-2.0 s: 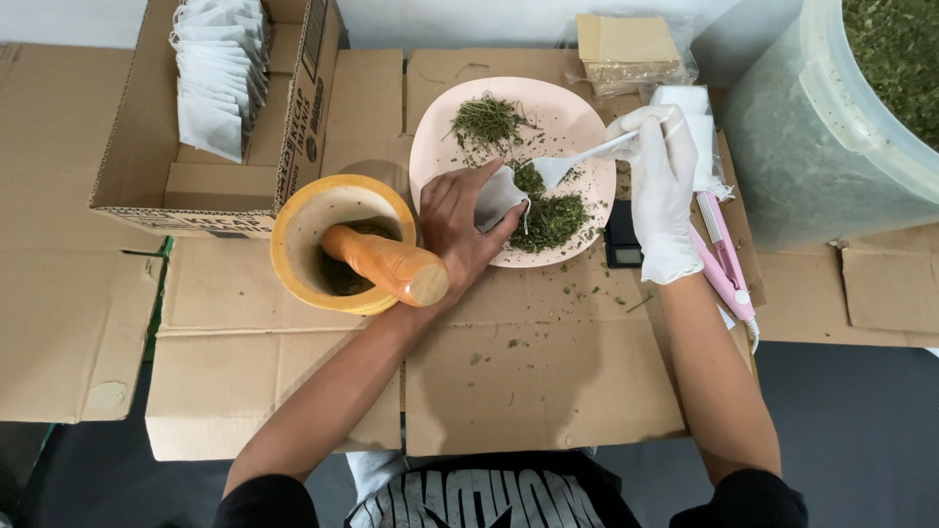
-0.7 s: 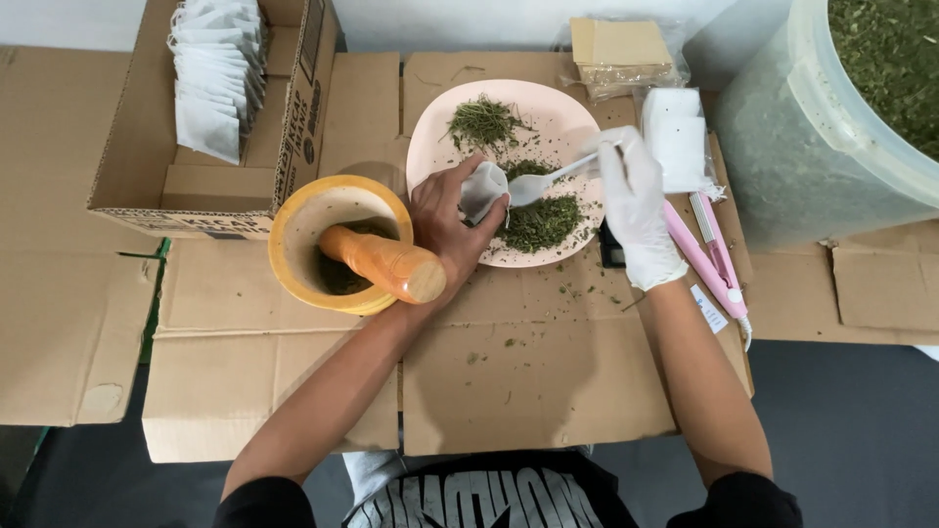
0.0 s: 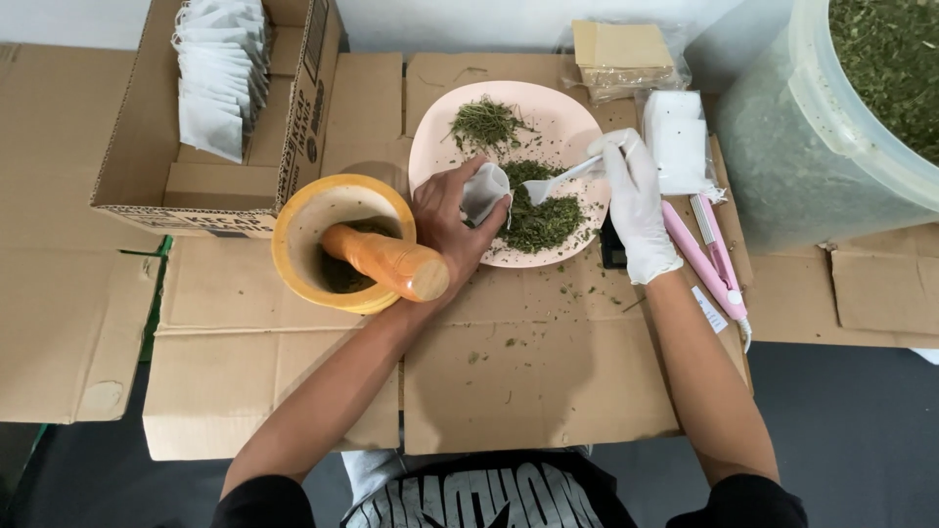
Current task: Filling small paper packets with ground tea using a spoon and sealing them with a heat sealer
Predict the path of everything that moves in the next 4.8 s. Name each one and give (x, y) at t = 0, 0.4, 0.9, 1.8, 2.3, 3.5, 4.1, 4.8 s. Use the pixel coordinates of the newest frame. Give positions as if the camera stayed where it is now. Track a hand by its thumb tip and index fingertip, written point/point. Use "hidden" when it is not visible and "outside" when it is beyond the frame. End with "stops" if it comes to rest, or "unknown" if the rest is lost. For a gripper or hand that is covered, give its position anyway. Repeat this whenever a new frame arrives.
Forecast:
white plastic spoon: (569, 175) (591, 164) (583, 158) (542, 179) (563, 187) (575, 160) (592, 166) hidden
white paper tea packet: (486, 194) (488, 194) (490, 198) (490, 202) (487, 198) (493, 201) (491, 201) (504, 214)
left hand: (506, 200)/(479, 160) (510, 202)/(483, 161) (513, 205)/(488, 162) (511, 208)/(489, 165) (507, 202)/(485, 161) (515, 210)/(493, 166) (513, 208)/(490, 164) (524, 225)/(510, 182)
right hand: (607, 146)/(589, 154) (652, 132)/(632, 138) (650, 120)/(629, 129) (568, 168)/(540, 175) (613, 161)/(594, 161) (649, 121)/(620, 130) (653, 156)/(627, 150) (511, 226)/(527, 201)

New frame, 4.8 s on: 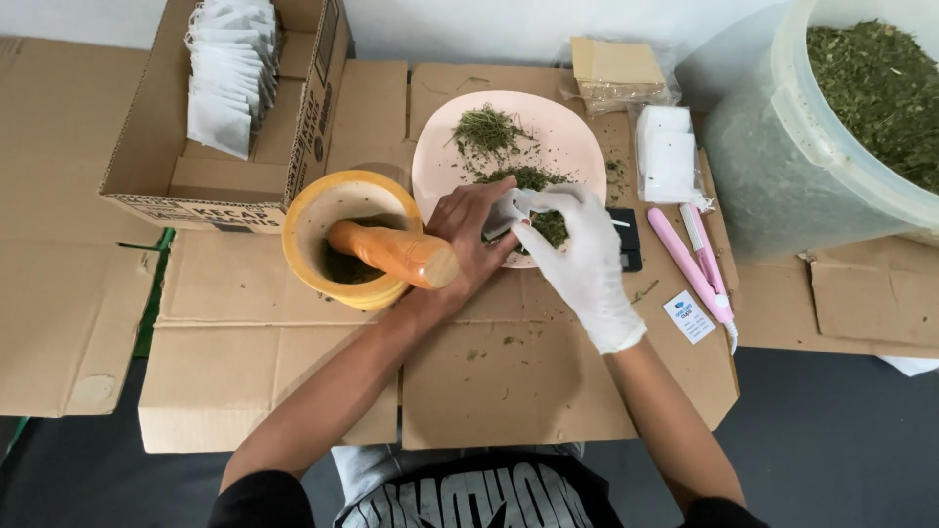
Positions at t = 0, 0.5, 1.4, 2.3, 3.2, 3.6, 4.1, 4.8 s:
white plastic spoon: hidden hidden (557, 195) (533, 202) stops
white paper tea packet: (506, 214) (520, 208) (506, 197) (511, 212) (521, 214) (519, 216) (519, 214) (533, 223)
left hand: (524, 226)/(513, 183) (531, 230)/(524, 224) (488, 182)/(508, 176) (537, 220)/(534, 213) (513, 204)/(510, 239) (533, 221)/(524, 218) (538, 231)/(528, 213) (537, 243)/(530, 228)
right hand: (513, 225)/(529, 201) (545, 192)/(547, 187) (565, 203)/(573, 198) (542, 198)/(540, 188) (540, 201)/(542, 206) (533, 206)/(531, 211) (542, 203)/(543, 206) (529, 218)/(532, 205)

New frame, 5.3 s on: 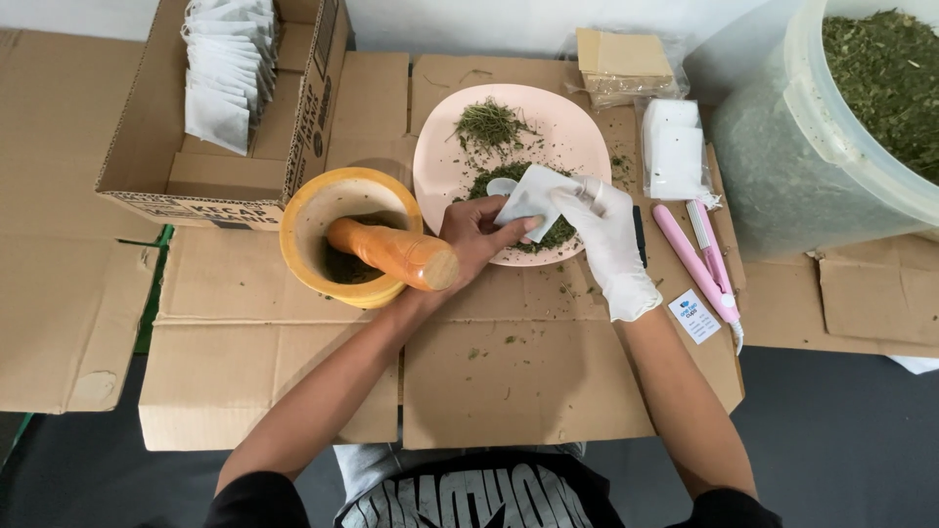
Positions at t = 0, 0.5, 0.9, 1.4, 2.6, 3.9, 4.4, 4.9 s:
left hand: (533, 225)/(528, 222) (524, 212)/(519, 212) (526, 203)/(524, 199) (513, 197)/(518, 201) (531, 210)/(522, 217) (517, 201)/(515, 211) (529, 214)/(523, 216) (519, 207)/(512, 219)
right hand: (560, 194)/(556, 197) (530, 203)/(529, 187) (543, 207)/(544, 195) (538, 200)/(538, 198) (531, 210)/(534, 193) (548, 202)/(547, 204) (540, 203)/(538, 201) (540, 202)/(540, 201)

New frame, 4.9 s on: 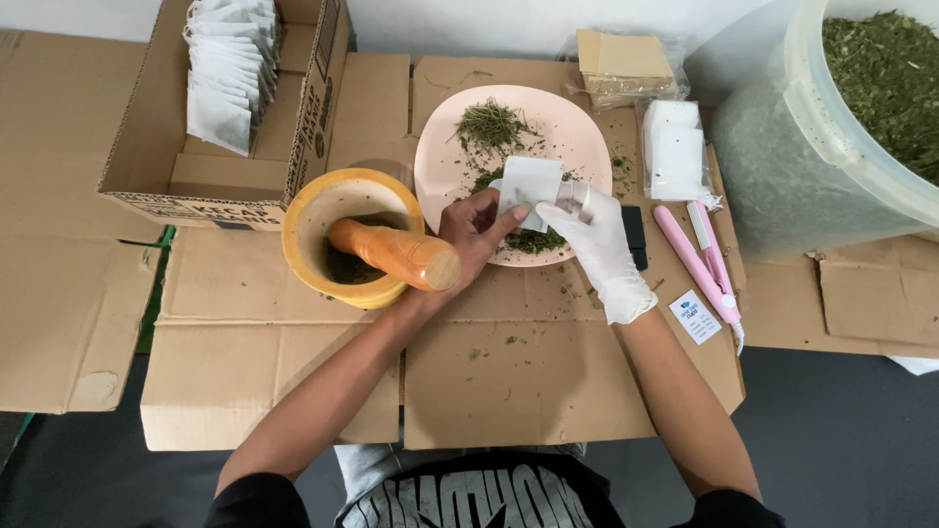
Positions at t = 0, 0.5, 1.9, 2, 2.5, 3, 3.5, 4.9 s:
white plastic spoon: (537, 199) (537, 199) hidden hidden hidden (549, 199) (554, 196) (584, 186)
white paper tea packet: (528, 192) (530, 202) (529, 191) (526, 195) (523, 202) (512, 204) (504, 199) (505, 201)
left hand: (521, 209)/(514, 220) (516, 199)/(517, 210) (538, 239)/(507, 162) (534, 237)/(508, 167) (537, 236)/(513, 167) (531, 226)/(508, 172) (523, 219)/(496, 172) (525, 221)/(500, 175)
right hand: (541, 204)/(541, 202) (544, 201)/(547, 211) (533, 213)/(546, 219) (528, 214)/(538, 222) (542, 205)/(552, 215) (565, 190)/(558, 185) (569, 195)/(564, 189) (605, 183)/(608, 181)

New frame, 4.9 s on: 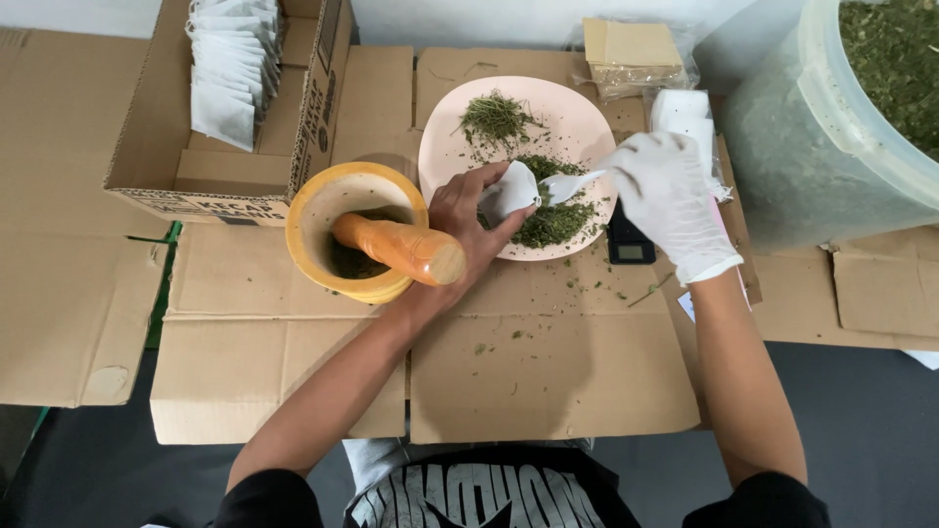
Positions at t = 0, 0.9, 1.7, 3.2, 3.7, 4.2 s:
white plastic spoon: (590, 177) (595, 169) (614, 168) (605, 164) (585, 179) (568, 185)
right hand: (611, 174)/(614, 172) (634, 147)/(615, 166) (644, 167)/(637, 167) (643, 155)/(629, 160) (614, 182)/(606, 178) (577, 185)/(583, 174)

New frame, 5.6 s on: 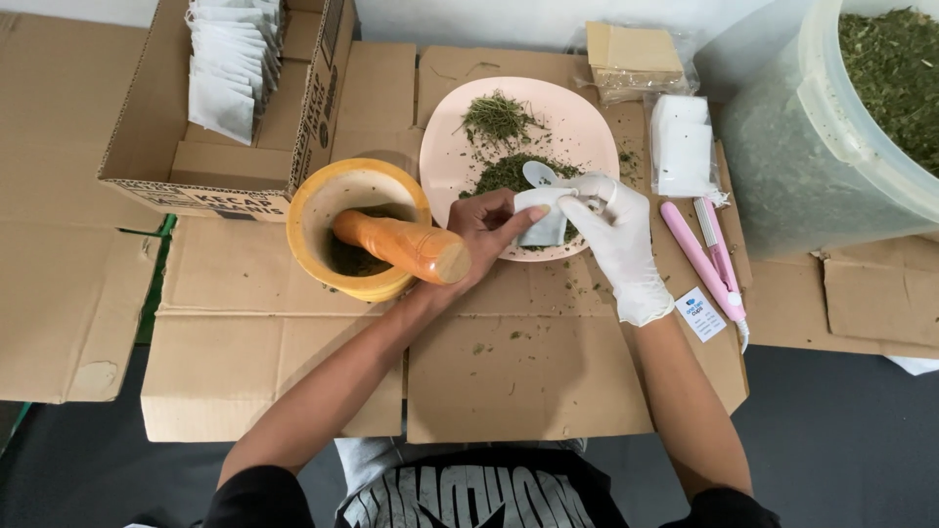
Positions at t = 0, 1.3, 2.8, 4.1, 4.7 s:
white paper tea packet: (541, 216) (540, 201) (542, 188) (530, 198) (528, 190)
left hand: (539, 213)/(526, 230) (527, 198)/(520, 230) (534, 207)/(511, 226) (514, 190)/(515, 213) (511, 186)/(514, 194)
right hand: (565, 197)/(564, 198) (558, 198)/(567, 208) (555, 204)/(562, 212) (573, 187)/(569, 175) (665, 256)/(646, 253)

